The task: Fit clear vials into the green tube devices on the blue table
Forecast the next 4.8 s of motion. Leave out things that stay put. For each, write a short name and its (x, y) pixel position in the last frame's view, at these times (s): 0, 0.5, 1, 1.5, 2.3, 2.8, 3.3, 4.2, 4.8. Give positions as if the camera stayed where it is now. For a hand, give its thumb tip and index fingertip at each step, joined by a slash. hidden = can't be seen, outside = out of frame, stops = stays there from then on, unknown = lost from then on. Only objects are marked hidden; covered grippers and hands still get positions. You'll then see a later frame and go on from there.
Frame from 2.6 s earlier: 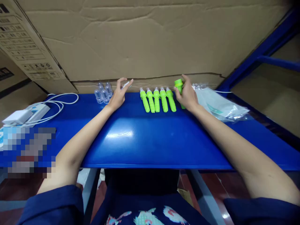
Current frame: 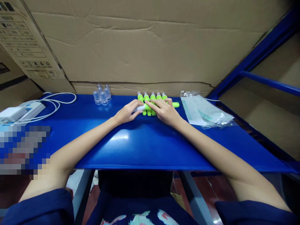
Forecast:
green tube device: (159, 106) (158, 108) (157, 109) (156, 110) (149, 102) (147, 104) stops
clear vial: (140, 108) (140, 106) (140, 109) (140, 110) (132, 104) stops
left hand: (142, 112)/(144, 107) (143, 110)/(144, 104) (145, 114)/(146, 105) (147, 116)/(148, 107) (141, 105)/(138, 102) (142, 109)/(138, 97) (142, 108)/(140, 100) stops
right hand: (155, 107)/(144, 102) (153, 108)/(144, 101) (151, 110)/(144, 102) (149, 112)/(143, 100) (156, 103)/(154, 97) (154, 106)/(151, 100) (153, 108)/(151, 102) stops

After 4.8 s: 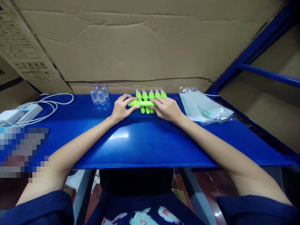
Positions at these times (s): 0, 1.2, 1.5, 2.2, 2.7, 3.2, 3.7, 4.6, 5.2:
green tube device: (146, 104) (145, 105) (146, 105) (150, 111) (154, 119) (153, 119) (154, 116) (157, 112) (177, 99)
clear vial: (129, 104) (129, 104) (128, 104) (136, 107) (139, 109) (140, 109) (143, 99) (149, 93) (178, 84)
left hand: (140, 107)/(138, 99) (141, 109)/(137, 99) (139, 109)/(136, 93) (147, 114)/(144, 88) (147, 119)/(152, 97) (146, 119)/(154, 101) (148, 114)/(145, 85) (147, 115)/(145, 86) (126, 97)/(128, 88)
right hand: (152, 106)/(150, 100) (153, 107)/(151, 102) (151, 108)/(150, 102) (144, 113)/(136, 104) (143, 116)/(137, 107) (143, 117)/(138, 110) (146, 111)/(145, 102) (150, 106)/(151, 97) (173, 90)/(177, 88)

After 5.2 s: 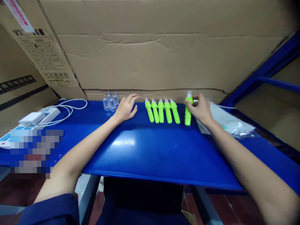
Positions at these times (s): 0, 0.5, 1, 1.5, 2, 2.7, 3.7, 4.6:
green tube device: (188, 109) (184, 115) (184, 116) (182, 115) (181, 114) hidden (180, 111) (180, 111)
clear vial: (189, 94) (183, 103) (180, 105) (179, 104) (178, 103) hidden (179, 101) (179, 101)
left hand: (136, 105)/(139, 97) (136, 107)/(140, 102) (135, 109)/(138, 106) (135, 110)/(138, 108) (135, 111)/(137, 111) stops
right hand: (184, 100)/(188, 98) (180, 107)/(183, 105) (178, 109)/(181, 107) (174, 107)/(179, 106) (176, 104)/(179, 105) unknown

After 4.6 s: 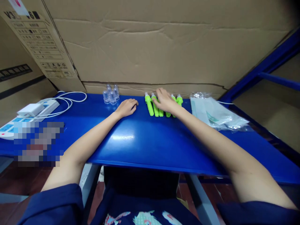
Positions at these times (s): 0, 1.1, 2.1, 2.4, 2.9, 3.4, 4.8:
green tube device: (155, 106) (153, 103) (160, 106) (156, 113) (158, 112) stops
clear vial: (112, 97) (112, 97) (112, 97) (113, 96) (114, 93) (115, 91) (126, 100)
left hand: (135, 106)/(137, 106) (135, 106)/(137, 107) (132, 99)/(133, 96) (122, 95)/(120, 80) (118, 95)/(119, 85) (116, 92)/(116, 88) (129, 107)/(130, 97)
right hand: (153, 99)/(153, 93) (146, 102)/(142, 95) (155, 106)/(145, 98) (152, 112)/(143, 108) stops

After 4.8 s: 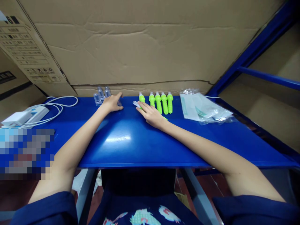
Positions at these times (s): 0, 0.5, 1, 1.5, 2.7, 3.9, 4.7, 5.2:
green tube device: (150, 112) (151, 112) (151, 110) (152, 112) (149, 111) (146, 110) (142, 103) (146, 114)
clear vial: (118, 102) (121, 100) (125, 99) (129, 102) (134, 111) (131, 108) (126, 105) (131, 112)
left hand: (121, 108)/(122, 98) (128, 104)/(124, 97) (134, 100)/(128, 96) (139, 104)/(134, 99) (143, 112)/(140, 110) (140, 112)/(136, 106) (136, 110)/(135, 106) (140, 117)/(138, 111)
right hand: (144, 112)/(135, 108) (145, 112)/(135, 106) (147, 110)/(136, 103) (143, 111)/(137, 101) (140, 114)/(139, 104) (148, 110)/(147, 109) (147, 106)/(140, 100) (145, 111)/(146, 113)

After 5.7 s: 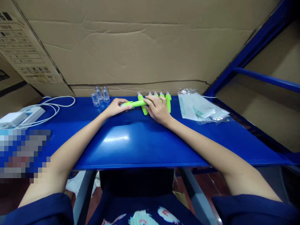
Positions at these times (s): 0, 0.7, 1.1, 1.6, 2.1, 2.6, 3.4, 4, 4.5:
green tube device: (140, 103) (141, 108) (140, 105) (141, 107) (142, 109) (141, 111) (143, 112) (145, 112) (146, 111)
clear vial: (124, 105) (126, 108) (124, 106) (124, 107) (126, 109) (126, 110) (127, 112) (129, 112) (130, 111)
left hand: (134, 107)/(131, 107) (135, 114)/(134, 100) (133, 108)/(132, 101) (133, 107)/(128, 109) (135, 114)/(130, 107) (134, 115)/(129, 108) (136, 117)/(134, 109) (140, 119)/(135, 114) (135, 114)/(133, 108)
right hand: (145, 105)/(142, 100) (145, 110)/(143, 103) (144, 108)/(142, 102) (144, 109)/(141, 104) (144, 111)/(143, 107) (143, 112)/(144, 112) (143, 109)/(146, 113) (141, 116)/(145, 111) (141, 114)/(145, 110)

